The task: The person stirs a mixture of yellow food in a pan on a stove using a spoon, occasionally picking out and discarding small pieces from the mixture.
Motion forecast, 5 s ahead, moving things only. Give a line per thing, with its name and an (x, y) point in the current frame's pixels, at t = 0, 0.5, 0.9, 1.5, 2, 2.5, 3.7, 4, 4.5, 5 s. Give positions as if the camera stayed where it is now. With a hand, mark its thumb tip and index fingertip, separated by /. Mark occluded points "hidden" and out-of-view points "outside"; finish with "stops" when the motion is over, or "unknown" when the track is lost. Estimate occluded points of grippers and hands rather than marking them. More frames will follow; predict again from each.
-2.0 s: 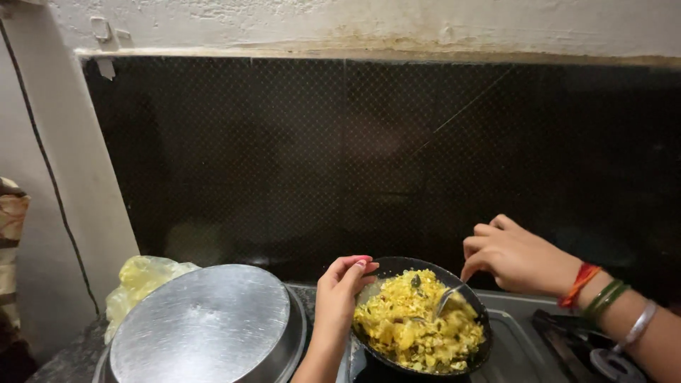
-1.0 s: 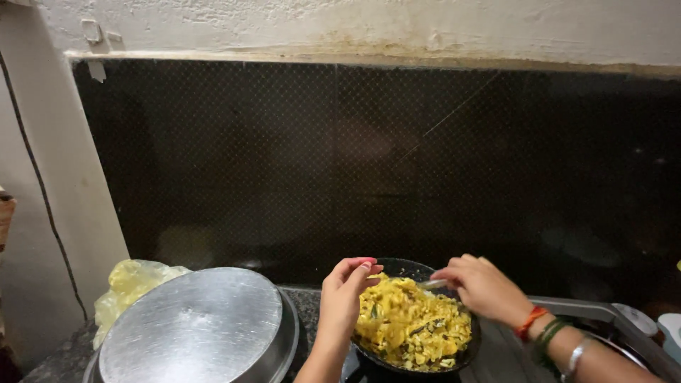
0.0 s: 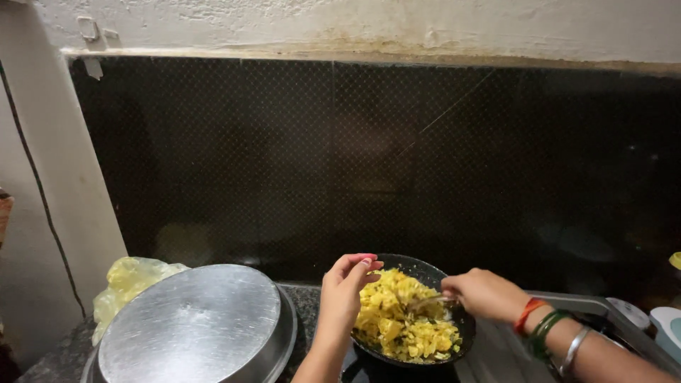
metal slotted spoon: (434, 300) (387, 318) (419, 328) (436, 294) (414, 290) (430, 252) (442, 257) (441, 260) (438, 261) (435, 260)
left hand: (365, 259)/(373, 258) (356, 253)/(364, 251) (355, 255)/(363, 252) (360, 256)/(369, 256) (363, 257)/(371, 256) (384, 304)/(380, 299) (394, 289)/(392, 282) (409, 300)/(399, 284) (406, 285)/(391, 284) (404, 280)/(395, 278)
right hand: (448, 293)/(453, 301) (430, 319)/(411, 321) (453, 322)/(428, 314) (459, 299)/(445, 294) (445, 289)/(433, 280) (462, 258)/(452, 248) (469, 278)/(466, 261) (466, 279)/(463, 263) (467, 283)/(465, 269) (463, 283)/(461, 269)

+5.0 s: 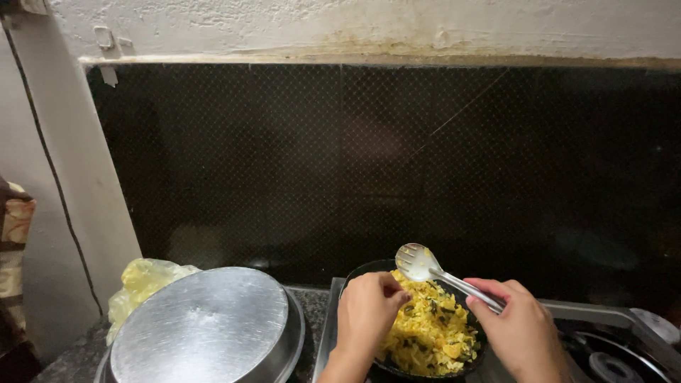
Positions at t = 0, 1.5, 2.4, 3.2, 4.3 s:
metal slotted spoon: (442, 276) (432, 281) (435, 307) (454, 333) (422, 349)
left hand: (408, 297)/(399, 294) (373, 272)/(365, 254) (370, 275)/(367, 260) (371, 275)/(371, 265) (362, 275)/(363, 265)
right hand: (471, 300)/(470, 285) (458, 282)/(452, 279) (451, 296)/(462, 311) (459, 333)/(460, 326) (453, 342)/(440, 336)

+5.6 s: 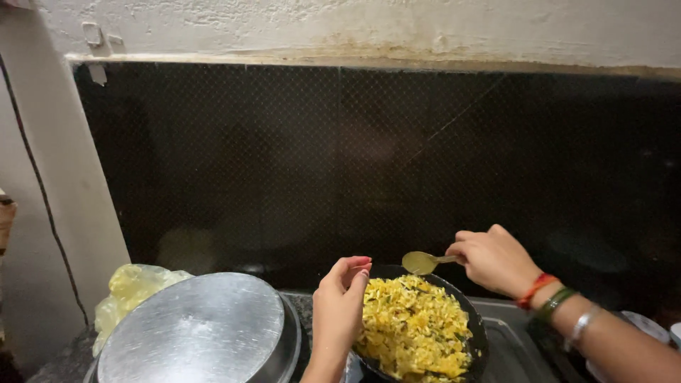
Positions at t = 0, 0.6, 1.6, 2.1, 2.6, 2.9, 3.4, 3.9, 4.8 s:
metal slotted spoon: (434, 261) (401, 288) (433, 272) (441, 266) (445, 311) (436, 295) (465, 305) (428, 314) (445, 337)
left hand: (361, 270)/(365, 263) (351, 272)/(355, 264) (367, 272)/(370, 267) (370, 269)/(372, 264) (371, 273)/(374, 267) (370, 275)/(373, 268) (375, 273)/(377, 267) (366, 277)/(372, 270) (361, 271)/(369, 262)
right hand: (463, 260)/(448, 259) (431, 268)/(415, 278) (458, 270)/(441, 268) (475, 268)/(453, 260) (446, 314)/(450, 314) (462, 287)/(465, 302) (505, 314)/(483, 296) (461, 314)/(452, 318) (464, 339)/(460, 325)

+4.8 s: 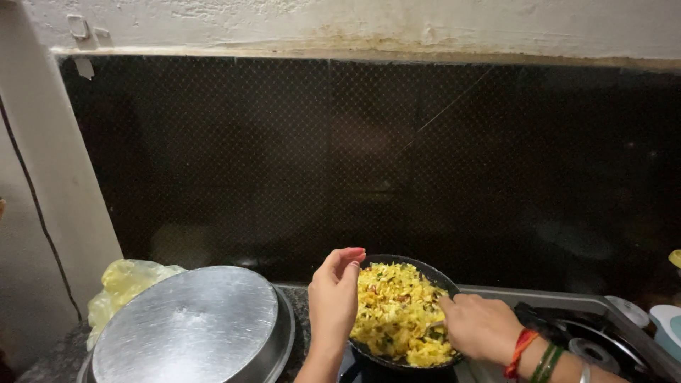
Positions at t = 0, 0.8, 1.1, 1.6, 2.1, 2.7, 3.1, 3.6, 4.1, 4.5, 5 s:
metal slotted spoon: (436, 324) (421, 300) (419, 253) (398, 272) (417, 301) (418, 262) (416, 268) (438, 304) (421, 292) (422, 283) (443, 317)
right hand: (454, 325)/(451, 313) (445, 302)/(444, 296) (451, 250)/(442, 252) (412, 267)/(401, 272) (441, 280)/(424, 289) (447, 258)/(427, 255) (452, 264)/(430, 261) (444, 307)/(441, 305) (442, 285)/(450, 300) (449, 276)/(450, 277) (461, 328)/(453, 323)

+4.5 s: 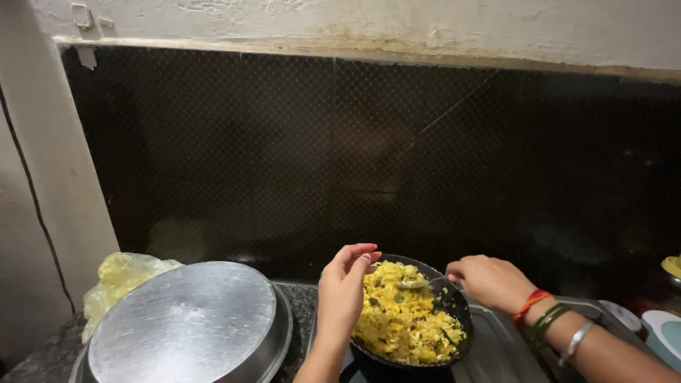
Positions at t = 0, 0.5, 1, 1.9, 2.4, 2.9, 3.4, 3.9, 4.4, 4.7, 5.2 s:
metal slotted spoon: (428, 282) (449, 316) (422, 285) (435, 318) (410, 294) (422, 252) (384, 281) (433, 293) (410, 261) (429, 267) (439, 261)
left hand: (365, 254)/(373, 247) (368, 253)/(375, 247) (362, 253)/(370, 245) (361, 253)/(369, 245) (363, 251)/(370, 244) (359, 243)/(369, 236) (349, 245)/(360, 238) (356, 248)/(367, 241) stops
right hand: (455, 275)/(456, 277) (467, 327)/(459, 322) (454, 285)/(454, 297) (449, 320)/(446, 308) (439, 310)/(429, 294) (460, 253)/(437, 247) (412, 268)/(389, 278) (472, 268)/(438, 281) (457, 255)/(426, 254) (464, 270)/(440, 262) (480, 268)/(451, 252)

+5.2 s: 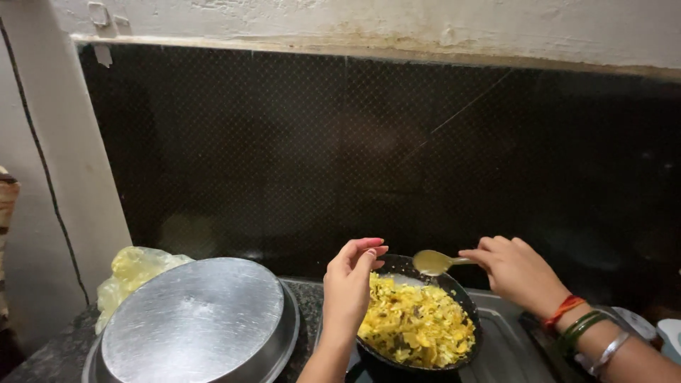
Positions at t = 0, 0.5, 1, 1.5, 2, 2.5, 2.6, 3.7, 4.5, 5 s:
metal slotted spoon: (447, 262) (449, 309) (440, 280) (446, 345) (418, 327) (435, 304) (427, 294) (425, 321) (422, 308) (428, 282)
left hand: (371, 248)/(381, 241) (372, 253)/(382, 246) (364, 254)/(376, 246) (357, 261)/(369, 256) (354, 259)/(367, 254) (353, 258)/(366, 252) (353, 258)/(366, 252) (352, 262)/(364, 255) (356, 257)/(369, 252) (366, 250)/(379, 245)
right hand: (488, 270)/(459, 253) (445, 307)/(456, 309) (466, 285)/(468, 294) (457, 348)/(454, 339) (416, 329)/(422, 328) (457, 312)/(457, 321) (453, 307)/(450, 312) (434, 331)/(432, 317) (447, 321)/(446, 308) (448, 295)/(447, 285)

